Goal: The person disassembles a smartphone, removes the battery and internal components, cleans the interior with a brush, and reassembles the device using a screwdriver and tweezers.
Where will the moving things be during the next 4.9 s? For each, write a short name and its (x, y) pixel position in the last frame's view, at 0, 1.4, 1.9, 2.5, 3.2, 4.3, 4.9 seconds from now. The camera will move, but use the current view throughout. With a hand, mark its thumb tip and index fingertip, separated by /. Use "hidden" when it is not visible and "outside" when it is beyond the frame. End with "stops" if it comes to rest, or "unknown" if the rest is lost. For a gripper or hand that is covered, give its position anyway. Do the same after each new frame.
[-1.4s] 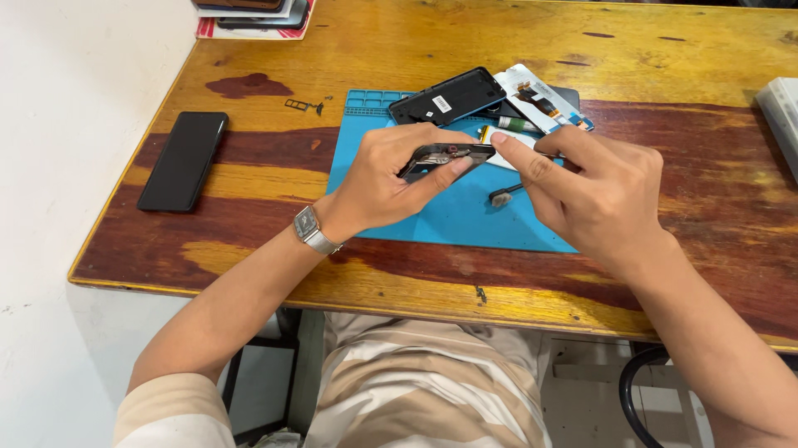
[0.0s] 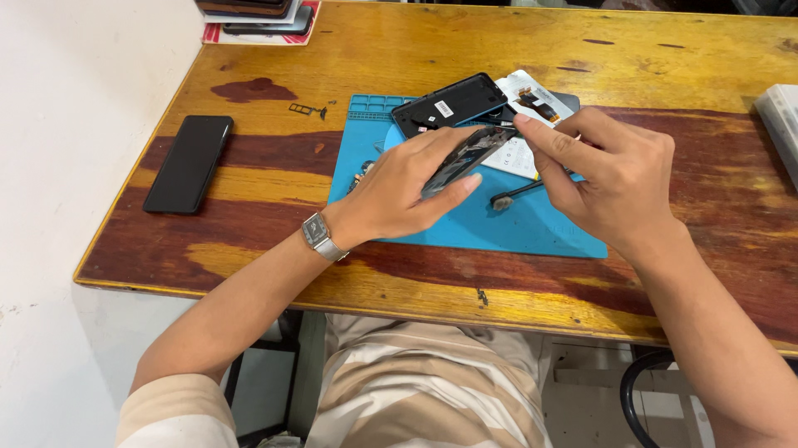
smartphone chassis with exposed metal midframe: (466, 158) (447, 146) (442, 154) (430, 159) (440, 165) (435, 169) (445, 146)
left hand: (474, 184)/(481, 129) (480, 205)/(432, 79) (473, 210)/(428, 85) (439, 159)/(432, 113) (446, 163)/(419, 129) (435, 181)/(434, 131) (426, 160)/(418, 153)
right hand: (539, 137)/(519, 121) (506, 165)/(489, 129) (499, 172)/(477, 136) (483, 193)/(458, 156) (477, 200)/(452, 161) (486, 199)/(448, 168) (523, 208)/(516, 175)

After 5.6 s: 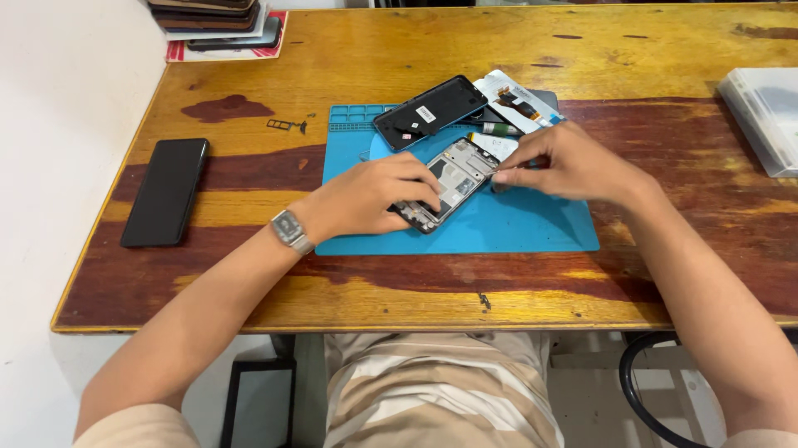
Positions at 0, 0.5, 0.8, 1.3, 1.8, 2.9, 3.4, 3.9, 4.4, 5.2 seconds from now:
smartphone chassis with exposed metal midframe: (445, 184) (417, 195) (419, 198) (423, 198) (435, 210) stops
thin metal tweezers: (507, 177) (500, 180) (496, 178) (493, 184) (487, 221) (503, 217) hidden hidden hidden hidden
left hand: (410, 221)/(431, 207) (378, 245)/(421, 208) (375, 251)/(424, 211) (434, 228)/(400, 162) (436, 233)/(433, 173) (429, 243)/(433, 174) stops
right hand: (499, 187)/(497, 178) (490, 199)/(492, 188) (487, 202)/(492, 191) (489, 202)/(486, 187) (467, 239)/(457, 234) (483, 226)/(457, 223) (482, 224)/(459, 221) (479, 227)/(460, 221) (484, 227)/(463, 223) (473, 238)/(445, 228)

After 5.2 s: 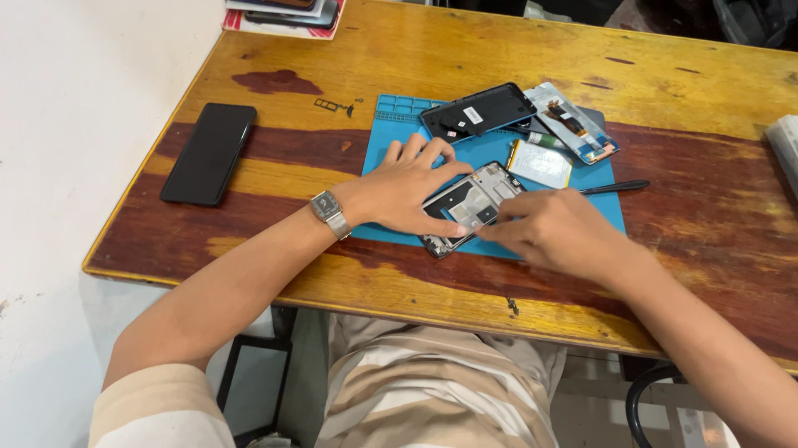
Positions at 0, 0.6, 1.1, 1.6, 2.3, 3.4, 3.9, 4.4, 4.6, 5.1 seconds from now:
right hand: (505, 245)/(480, 232) (499, 254)/(474, 242) (502, 243)/(485, 234) (506, 257)/(471, 237) (488, 264)/(458, 246) (492, 258)/(467, 245) (503, 243)/(484, 235) (521, 230)/(503, 225) stops

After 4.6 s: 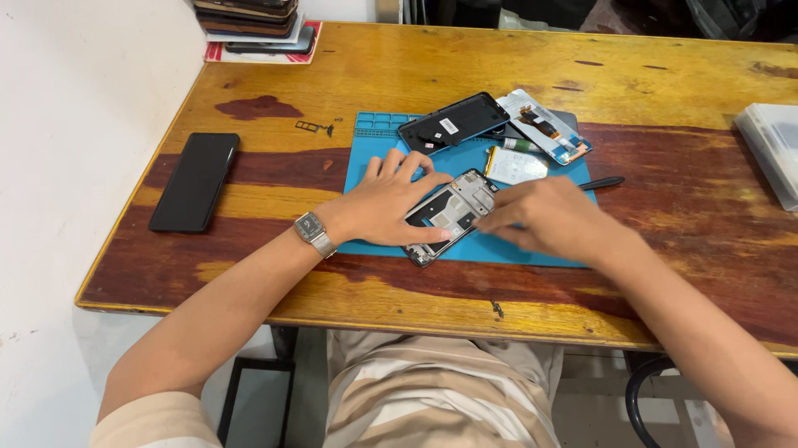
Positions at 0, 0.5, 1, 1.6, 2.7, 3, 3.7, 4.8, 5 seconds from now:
right hand: (497, 234)/(479, 228) (499, 229)/(479, 223) (511, 224)/(490, 218) (526, 205)/(512, 200) (527, 203)/(512, 201) (531, 199)/(514, 196) (514, 215)/(501, 212) (502, 227)/(487, 221) (510, 217)/(498, 213)

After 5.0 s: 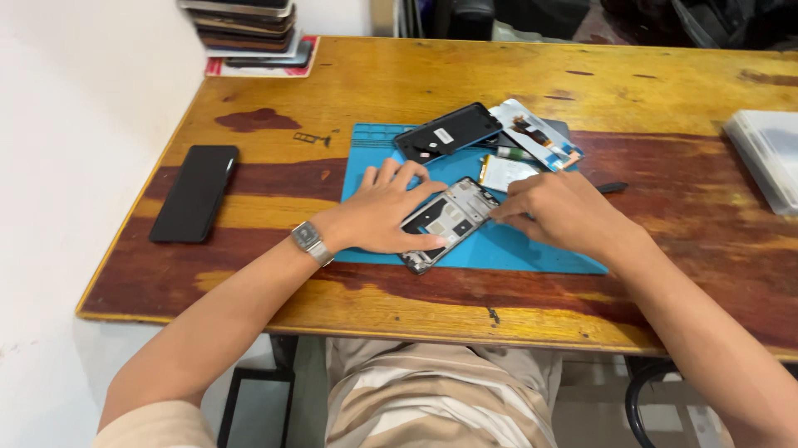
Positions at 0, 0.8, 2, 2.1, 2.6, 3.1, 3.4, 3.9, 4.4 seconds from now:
right hand: (508, 223)/(496, 219) (474, 256)/(453, 250) (470, 275)/(438, 257) (466, 275)/(437, 258) (482, 244)/(465, 239) (502, 230)/(487, 229) (497, 240)/(480, 234) (513, 223)/(499, 218) (519, 210)/(504, 210)

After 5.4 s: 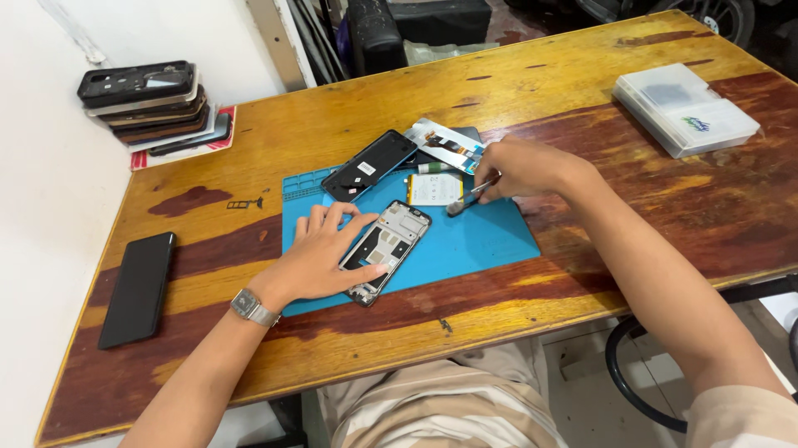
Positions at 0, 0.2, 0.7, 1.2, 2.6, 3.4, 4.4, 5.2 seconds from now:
black-handled cleaning brush: (487, 184) (494, 187) (498, 181) (482, 198) (479, 199) (457, 224) (441, 242) (430, 252)
thin metal tweezers: (486, 184) (488, 186) (492, 180) (485, 187) (485, 191) (451, 227) (439, 249) (422, 271)
right hand: (486, 202)/(479, 191) (482, 203)/(480, 196) (497, 197)/(500, 187) (485, 214)/(465, 201) (484, 215)/(472, 210) (449, 241)/(436, 237) (444, 253)/(415, 257) (437, 261)/(402, 268)

